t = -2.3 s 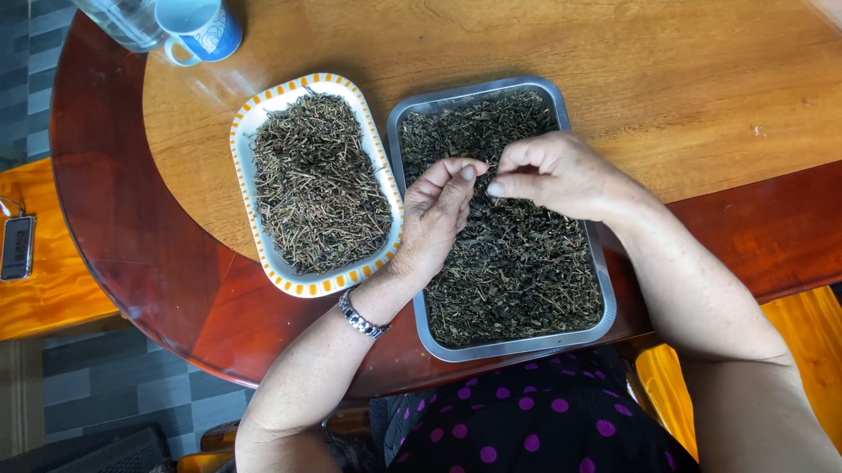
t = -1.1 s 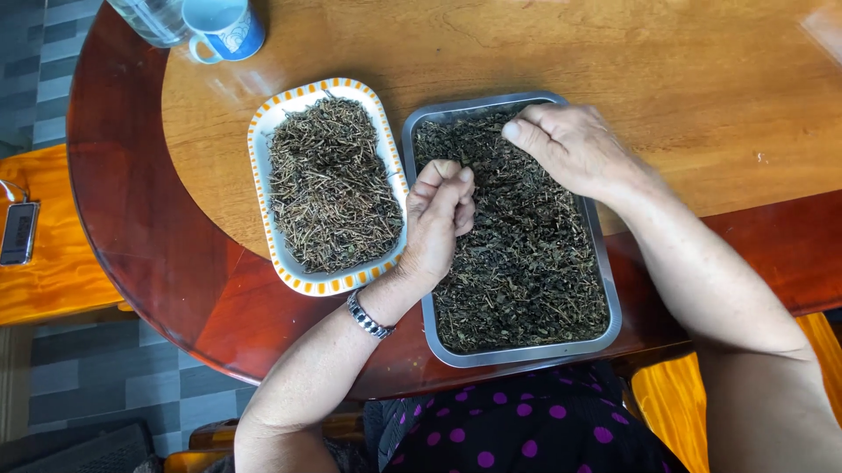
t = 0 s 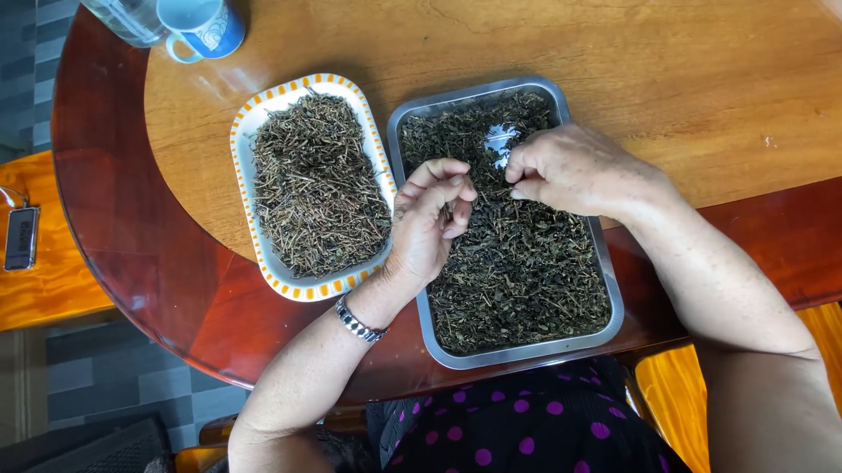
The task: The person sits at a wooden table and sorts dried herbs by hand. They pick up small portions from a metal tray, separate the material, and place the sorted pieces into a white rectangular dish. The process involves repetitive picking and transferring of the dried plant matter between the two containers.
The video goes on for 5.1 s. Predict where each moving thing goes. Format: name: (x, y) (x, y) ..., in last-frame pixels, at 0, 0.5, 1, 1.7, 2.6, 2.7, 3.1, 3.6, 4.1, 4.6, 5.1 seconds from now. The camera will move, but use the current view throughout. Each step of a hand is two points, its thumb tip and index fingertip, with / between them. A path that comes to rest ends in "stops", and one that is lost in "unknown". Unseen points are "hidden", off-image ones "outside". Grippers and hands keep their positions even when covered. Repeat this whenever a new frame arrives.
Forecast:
left hand: (456, 179)/(463, 169) (461, 182)/(467, 172) (464, 181)/(470, 171) (445, 160)/(489, 171) (443, 166)/(478, 178) (437, 160)/(469, 170) (494, 198)/(485, 173) (485, 187)/(478, 184) (451, 156)/(452, 169) (481, 183)/(478, 170) (450, 158)/(456, 168)
right hand: (518, 186)/(512, 188) (512, 177)/(508, 177) (496, 181)/(491, 184) (481, 173)/(480, 182) (501, 166)/(497, 159) (520, 152)/(511, 153) (509, 160)/(505, 170) (487, 169)/(478, 187) (510, 182)/(507, 187) (504, 165)/(500, 164) (495, 189)/(494, 182)

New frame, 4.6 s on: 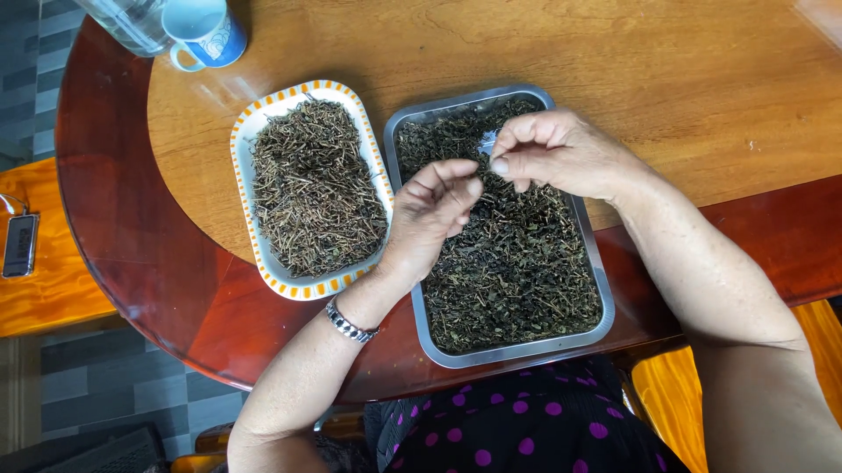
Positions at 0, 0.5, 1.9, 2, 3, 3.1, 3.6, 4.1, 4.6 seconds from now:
small bunch of dried herb stems: (446, 200) (443, 200) (440, 207) (439, 206) (441, 195) (440, 194) (430, 188) hidden hidden
left hand: (475, 184)/(471, 171) (444, 159)/(450, 170) (450, 165)/(459, 166) (450, 165)/(459, 166) (475, 177)/(471, 176) (474, 176)/(470, 176) (462, 170)/(457, 177) (346, 142)/(341, 151) (386, 147)/(382, 156)
right hand: (496, 166)/(493, 166) (488, 189)/(488, 183) (491, 154)/(484, 166) (490, 152)/(484, 166) (479, 168)/(471, 166) (478, 166)/(467, 164) (487, 150)/(478, 151) (506, 130)/(508, 134) (507, 135)/(510, 127)

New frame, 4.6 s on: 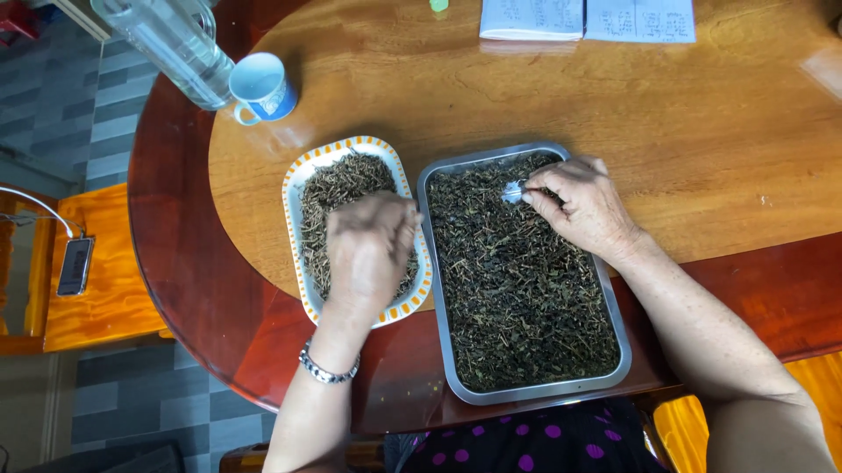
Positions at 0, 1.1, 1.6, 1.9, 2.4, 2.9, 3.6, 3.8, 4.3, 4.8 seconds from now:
left hand: (420, 209)/(416, 216) (460, 267)/(465, 249) (483, 259)/(490, 242) (531, 270)/(509, 225) (535, 276)/(512, 228) (532, 280)/(512, 232) (523, 275)/(505, 225) (525, 270)/(506, 225) (527, 266)/(520, 229) (512, 259)/(507, 225)
right hand: (527, 194)/(530, 187) (531, 189)/(533, 186) (534, 192)/(539, 191) (535, 192)/(539, 190) (531, 198)/(537, 192) (517, 217)/(529, 167) (500, 217)/(499, 184) (508, 216)/(510, 197) (504, 243)/(507, 203) (510, 310)/(484, 226)

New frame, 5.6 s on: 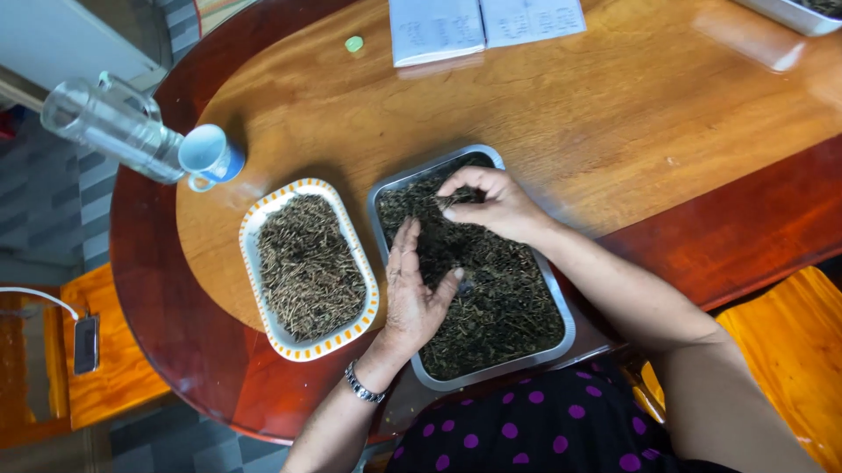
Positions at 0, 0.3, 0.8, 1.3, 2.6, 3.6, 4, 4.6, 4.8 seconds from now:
small bunch of dried herb stems: hidden hidden hidden hidden hidden (433, 250) (420, 244) (413, 239) (409, 239)
left hand: (460, 270)/(417, 217) (457, 269)/(416, 215) (463, 242)/(455, 213) (474, 255)/(468, 223) (472, 251)/(468, 245) (457, 239)/(455, 239) (431, 228)/(425, 221) (405, 220)/(418, 210) (411, 224)/(414, 206)
right hand: (447, 215)/(442, 190) (453, 201)/(445, 210) (485, 228)/(487, 226) (481, 249)/(480, 237) (468, 219)/(459, 208) (464, 220)/(461, 211) (436, 249)/(445, 229) (450, 251)/(440, 242) (445, 245)/(439, 230)

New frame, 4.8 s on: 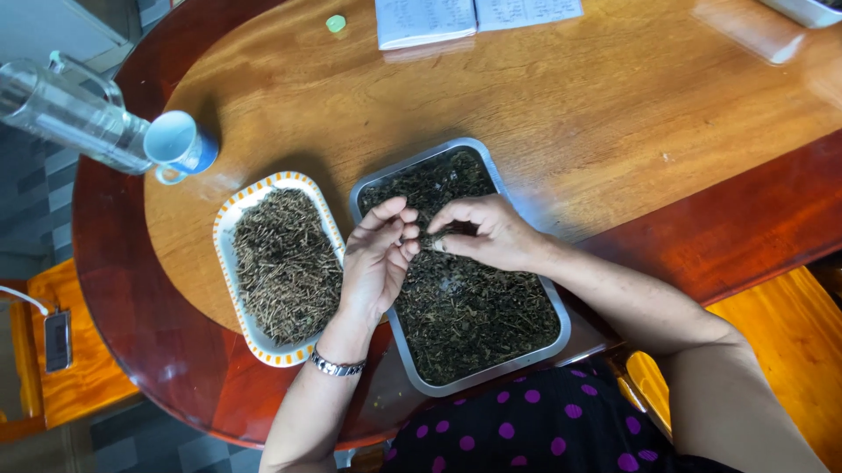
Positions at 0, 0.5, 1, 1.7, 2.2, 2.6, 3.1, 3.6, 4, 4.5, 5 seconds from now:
left hand: (400, 221)/(404, 202) (431, 235)/(435, 227) (455, 252)/(461, 252) (453, 254)/(456, 252) (395, 227)/(407, 225) (444, 238)/(448, 226) (438, 235)/(442, 233) (439, 244)/(447, 241) (440, 235)/(444, 231) (402, 224)/(416, 214) (451, 251)/(455, 241)
right hand: (437, 244)/(430, 229) (451, 206)/(447, 199) (452, 212)/(449, 206) stops

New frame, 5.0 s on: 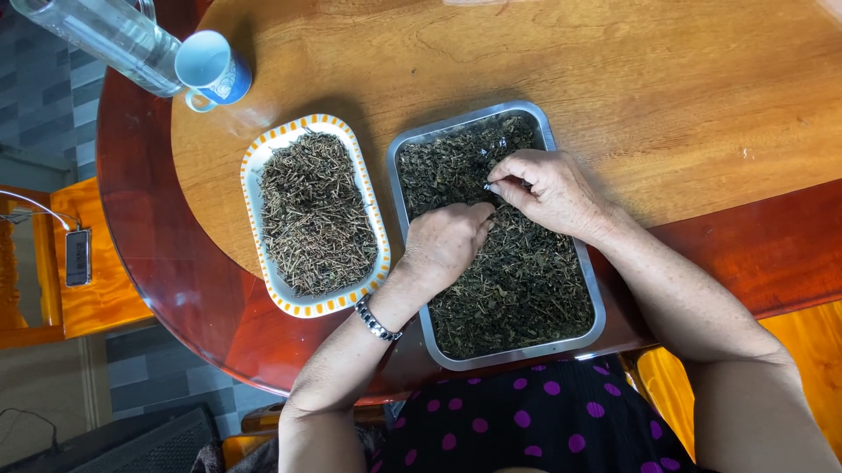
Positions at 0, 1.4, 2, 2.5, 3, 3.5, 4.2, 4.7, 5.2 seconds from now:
small bunch of dried herb stems: hidden (460, 217) (448, 219) (437, 220) (435, 216) (434, 206) (445, 212) (443, 209) (438, 221)
left hand: (486, 226)/(491, 216) (477, 216)/(481, 200) (480, 221)/(481, 219) (450, 192)/(456, 193) (455, 200)/(458, 194) (465, 201)/(464, 195) (481, 209)/(476, 197) (476, 195)/(478, 200) (448, 185)/(451, 192)
right hand: (496, 184)/(492, 179) (496, 184)/(493, 181) (496, 185)/(494, 181) (496, 185)/(493, 185) (474, 253)/(484, 214) (480, 224)/(484, 210) (480, 210)/(488, 205) (477, 209)/(485, 210) (476, 216)/(486, 207)

